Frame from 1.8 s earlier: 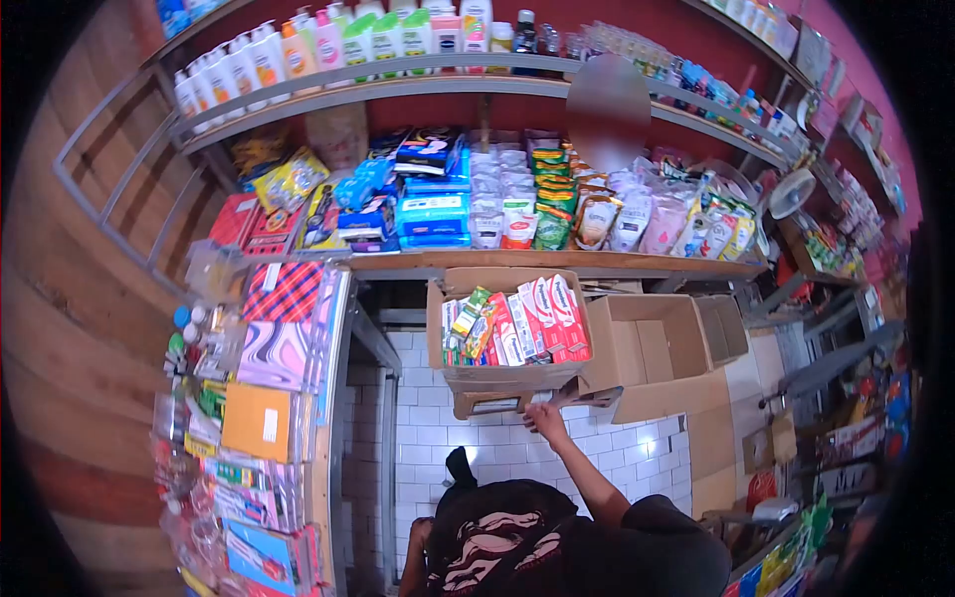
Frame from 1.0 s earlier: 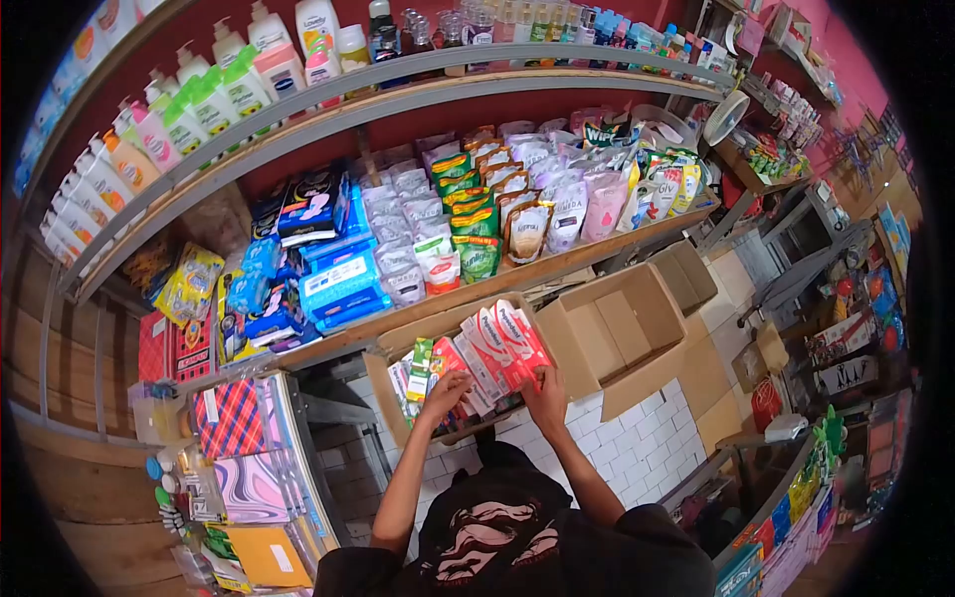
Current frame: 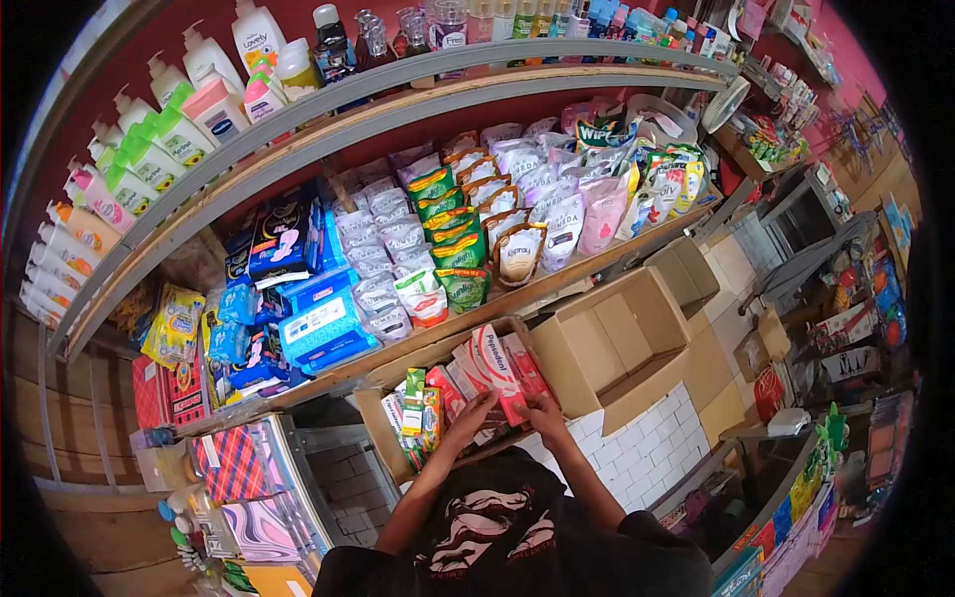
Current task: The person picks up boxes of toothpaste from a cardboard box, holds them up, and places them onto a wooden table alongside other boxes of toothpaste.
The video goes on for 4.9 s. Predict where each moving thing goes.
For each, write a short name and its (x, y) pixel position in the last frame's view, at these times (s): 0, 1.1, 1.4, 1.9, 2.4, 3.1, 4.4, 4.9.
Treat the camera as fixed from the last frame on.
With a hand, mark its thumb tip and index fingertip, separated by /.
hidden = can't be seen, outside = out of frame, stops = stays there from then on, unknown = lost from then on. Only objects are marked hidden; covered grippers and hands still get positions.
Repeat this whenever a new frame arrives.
red and white Pepsodent toothpaste box: (498, 373) (464, 394) (463, 398) (453, 407) (444, 421) (439, 445) outside outside
red and white Pepsodent toothpaste box: (473, 369) (495, 376) (494, 375) (484, 388) (471, 401) (460, 411) outside outside
left hand: (494, 392)/(500, 395) (466, 409)/(467, 401) (463, 413)/(465, 405) (453, 423)/(458, 415) (446, 437)/(449, 425) (449, 459)/(445, 443) outside outside
right hand: (516, 403)/(516, 398) (494, 401)/(518, 380) (490, 398)/(516, 384) (482, 407)/(489, 402) (471, 427)/(467, 415) (474, 438)/(468, 422) outside outside

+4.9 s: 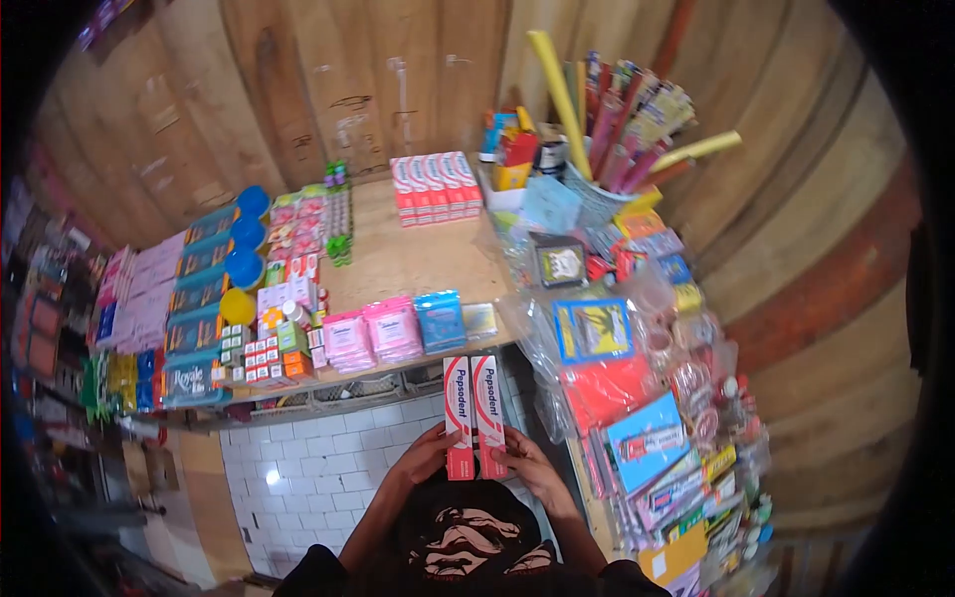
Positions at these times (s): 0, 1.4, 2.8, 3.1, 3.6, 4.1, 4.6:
red and white Pepsodent toothpaste box: (458, 416) (353, 273) (363, 266) (363, 270) (358, 274) (359, 277) (368, 275)
red and white Pepsodent toothpaste box: (489, 416) (372, 214) (377, 190) (377, 180) (377, 172) (373, 164) (372, 161)
left hand: (457, 433)/(466, 422) (352, 281)/(364, 283) (363, 273)/(376, 274) (363, 278)/(375, 277) (359, 282)/(370, 283) (358, 287)/(370, 287) (368, 285)/(378, 286)
right hand: (494, 455)/(493, 431) (390, 255)/(394, 250) (395, 255)/(387, 235) (390, 235)/(384, 217) (382, 216)/(384, 205) (386, 212)/(384, 201) (405, 209)/(397, 198)

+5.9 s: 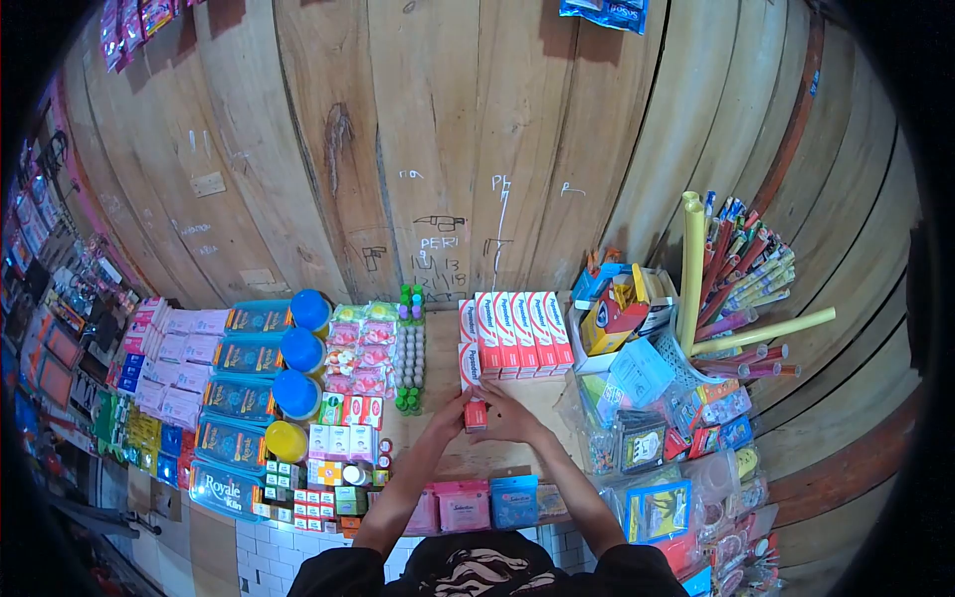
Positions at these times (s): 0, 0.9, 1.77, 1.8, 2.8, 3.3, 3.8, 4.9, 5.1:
red and white Pepsodent toothpaste box: (472, 387) (470, 334) (470, 328) (471, 329) (470, 329) (471, 333) (471, 333) (471, 333) hidden
left hand: (471, 387)/(479, 387) (469, 373)/(475, 377) (469, 364)/(472, 368) (469, 364)/(471, 368) (468, 395)/(462, 370) (474, 419)/(481, 414) (519, 559)/(513, 557) (434, 588)/(435, 581) (416, 596)/(417, 591)
right hand: (475, 436)/(480, 385) (482, 386)/(476, 350) (478, 370)/(475, 337) (478, 369)/(475, 337) (488, 371)/(477, 347) (492, 417)/(498, 400) (512, 557)/(515, 563) outside outside

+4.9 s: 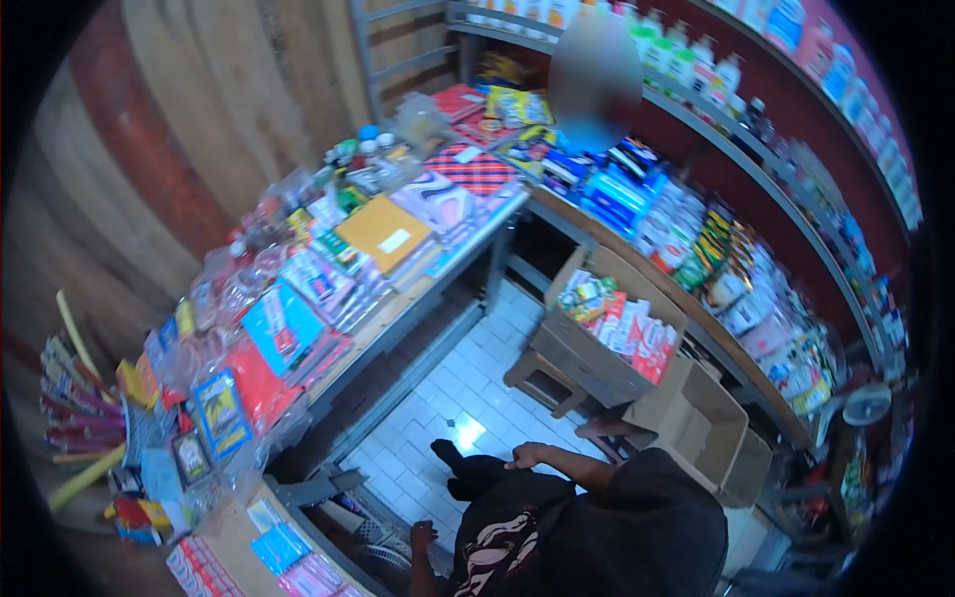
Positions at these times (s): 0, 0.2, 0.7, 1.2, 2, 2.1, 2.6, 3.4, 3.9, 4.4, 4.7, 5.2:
left hand: (437, 517)/(434, 517) (461, 518)/(458, 519) (476, 452)/(473, 454) (563, 371)/(558, 373) (626, 316)/(621, 311) (637, 313)/(631, 309) (624, 311)/(622, 310) (626, 318)/(622, 320) (627, 318)/(624, 320) (631, 315)/(630, 317) stops
right hand: (504, 471)/(519, 465) (530, 455)/(540, 452) (629, 342)/(637, 338) (633, 309)/(651, 307) (648, 275)/(659, 279) (651, 270)/(660, 276) (642, 313)/(647, 317) (647, 329)/(658, 319) (639, 331)/(662, 321) (633, 341)/(648, 343) (638, 332)/(644, 338) (646, 326)/(647, 322)

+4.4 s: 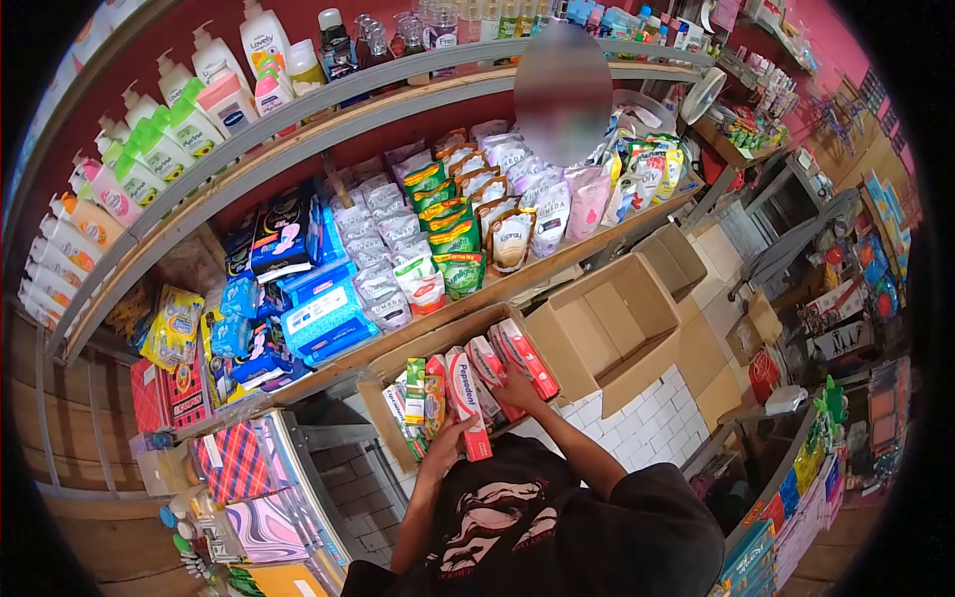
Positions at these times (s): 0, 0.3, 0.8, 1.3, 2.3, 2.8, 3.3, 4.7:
red and white Pepsodent toothpaste box: (467, 404) (466, 405) (465, 414) (484, 423) (497, 592) outside outside outside
red and white Pepsodent toothpaste box: (492, 375) (490, 378) (489, 390) (518, 407) outside outside outside outside
left hand: (475, 416)/(473, 404) (474, 416)/(473, 406) (477, 427)/(470, 409) (502, 438)/(489, 420) outside outside outside outside
right hand: (495, 388)/(505, 364) (490, 384)/(497, 369) (495, 399)/(489, 383) (526, 416)/(511, 396) (510, 587)/(488, 584) outside outside outside

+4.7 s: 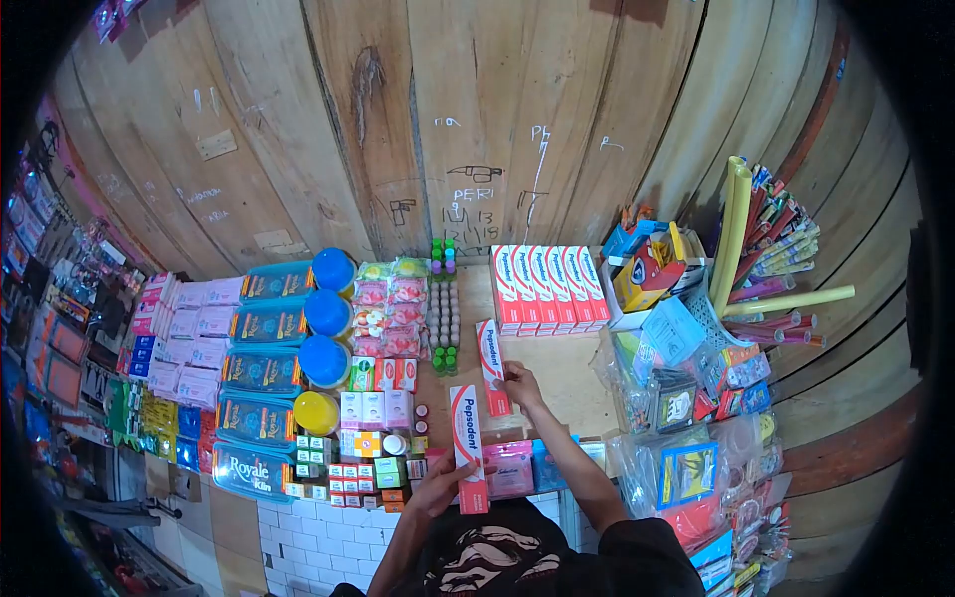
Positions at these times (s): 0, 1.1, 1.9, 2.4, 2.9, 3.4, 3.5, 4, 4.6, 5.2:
red and white Pepsodent toothpaste box: (469, 448) (476, 443) (469, 452) (489, 406) (487, 384) (479, 377) (478, 377) (478, 376) (478, 370) (476, 362)
red and white Pepsodent toothpaste box: (492, 367) (492, 321) (488, 286) (489, 295) stops
left hand: (472, 466)/(475, 448) (482, 460)/(484, 446) (475, 467)/(475, 454) (494, 413)/(499, 409) (489, 388)/(489, 382) (481, 394)/(479, 380) (479, 397)/(477, 381) (478, 395)/(474, 378) (478, 392)/(468, 375) (475, 398)/(475, 383)
right hand: (496, 378)/(496, 366) (493, 365)/(491, 339) (480, 317)/(480, 299) (511, 387)/(507, 365) (504, 430)/(493, 384) (489, 427)/(486, 382) (488, 425)/(484, 382) (486, 426)/(483, 383) (484, 421)/(484, 376) (487, 410)/(486, 376)

